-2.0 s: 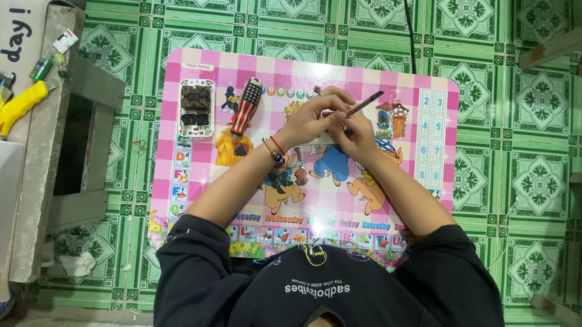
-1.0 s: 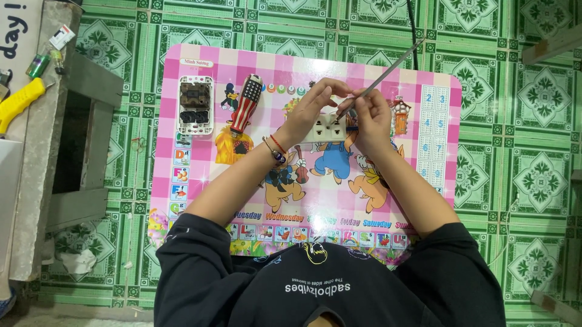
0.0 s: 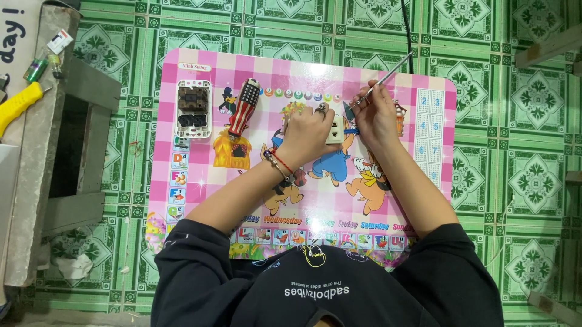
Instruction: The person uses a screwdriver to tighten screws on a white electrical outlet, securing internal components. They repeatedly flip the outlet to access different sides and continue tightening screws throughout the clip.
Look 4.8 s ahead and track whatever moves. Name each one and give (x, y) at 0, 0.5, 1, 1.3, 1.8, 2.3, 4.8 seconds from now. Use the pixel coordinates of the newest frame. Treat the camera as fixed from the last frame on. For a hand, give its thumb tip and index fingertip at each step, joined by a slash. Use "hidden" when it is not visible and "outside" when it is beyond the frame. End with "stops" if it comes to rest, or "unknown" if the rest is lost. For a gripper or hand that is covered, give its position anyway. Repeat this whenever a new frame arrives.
white three-socket outlet cover: (326, 130) (327, 131) (328, 131) (326, 120) (317, 106) (327, 131) (317, 136)
left hand: (337, 144)/(327, 116) (341, 143)/(329, 117) (344, 140)/(331, 116) (351, 139)/(329, 107) (338, 121)/(310, 93) (344, 147)/(335, 116) unknown

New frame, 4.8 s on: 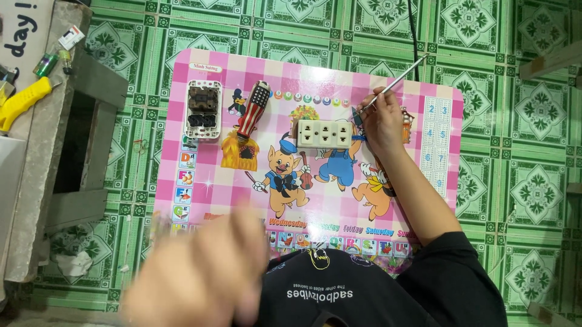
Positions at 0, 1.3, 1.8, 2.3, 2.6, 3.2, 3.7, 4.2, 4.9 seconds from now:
metal screwdriver shaft: (393, 84) (363, 103) (358, 109) (358, 101) (355, 108) (351, 96) (359, 103) stops
right hand: (381, 95)/(377, 90) (338, 120)/(344, 108) (334, 125)/(333, 118) stops

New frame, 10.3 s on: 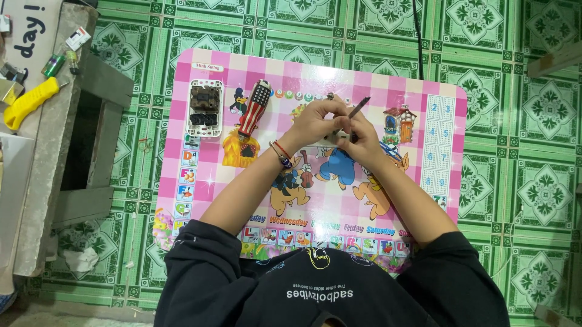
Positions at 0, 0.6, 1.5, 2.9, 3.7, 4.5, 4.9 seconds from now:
metal screwdriver shaft: (355, 111) (354, 109) (359, 114) (360, 110) (375, 99) (372, 114) (391, 115)
left hand: (351, 120)/(351, 126) (350, 122)/(350, 120) (350, 117)/(354, 123) (351, 122)/(350, 118) (332, 93)/(349, 104) stops
right hand: (332, 137)/(337, 137) (336, 130)/(338, 127) (342, 128)/(338, 126) (336, 128)/(339, 125) (344, 119)/(345, 117) (342, 125)/(337, 121) (358, 119)/(349, 117)

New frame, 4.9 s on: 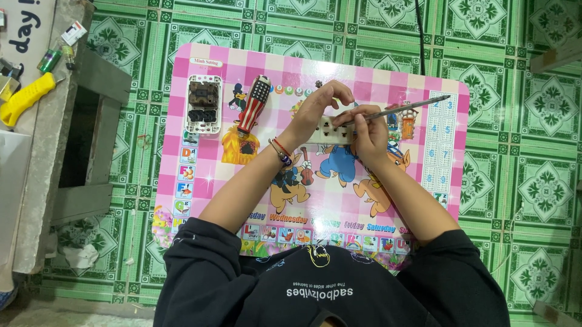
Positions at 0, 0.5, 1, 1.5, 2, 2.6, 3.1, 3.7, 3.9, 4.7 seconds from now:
metal screwdriver shaft: (393, 111) (409, 93) (406, 93) (406, 91) (407, 91) (408, 90) (408, 92) (396, 94) (396, 95) (391, 97)
white three-socket outlet cover: (328, 131) (328, 131) (330, 131) (330, 129) (310, 103) (329, 126) (335, 128) stops
left hand: (329, 88)/(348, 101) (336, 95)/(350, 102) (337, 144)/(328, 115) (335, 144)/(329, 112) (327, 120)/(311, 94) (343, 141)/(334, 108) (346, 144)/(349, 113) (345, 140)/(343, 109) (347, 141)/(344, 110) (344, 142)/(338, 107)
right hand: (359, 115)/(350, 113) (391, 92)/(383, 93) (390, 91)/(384, 91) (391, 90)/(384, 91) (391, 90)/(384, 90) (392, 90)/(385, 90) (389, 92)/(382, 95) (379, 100)/(370, 101) (378, 100)/(369, 101) (371, 101)/(363, 104)

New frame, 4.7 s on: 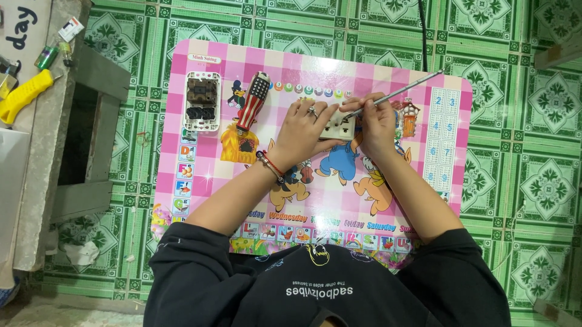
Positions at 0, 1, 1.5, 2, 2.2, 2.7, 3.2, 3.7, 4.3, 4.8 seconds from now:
metal screwdriver shaft: (392, 95) (386, 101) (384, 103) (365, 102) (366, 101) (369, 97) (369, 97) (368, 99) (362, 104) (357, 103)
white three-socket outlet cover: (333, 126) (330, 128) (330, 127) (320, 125) stops
left hand: (343, 141)/(337, 105) (340, 141)/(332, 108) (347, 144)/(335, 99) (381, 151)/(370, 123) (385, 161)/(376, 139) (389, 170)/(386, 157) (389, 171)/(390, 145) (392, 179)/(387, 153) (391, 193)/(388, 170) (384, 198)/(384, 171)
right hand: (371, 100)/(362, 103) (349, 109)/(346, 113) (345, 109)/(343, 104) (336, 119)/(335, 113) (334, 114)/(338, 105) (335, 110)/(336, 106) (335, 111)/(336, 108) (334, 112)/(335, 108) stops

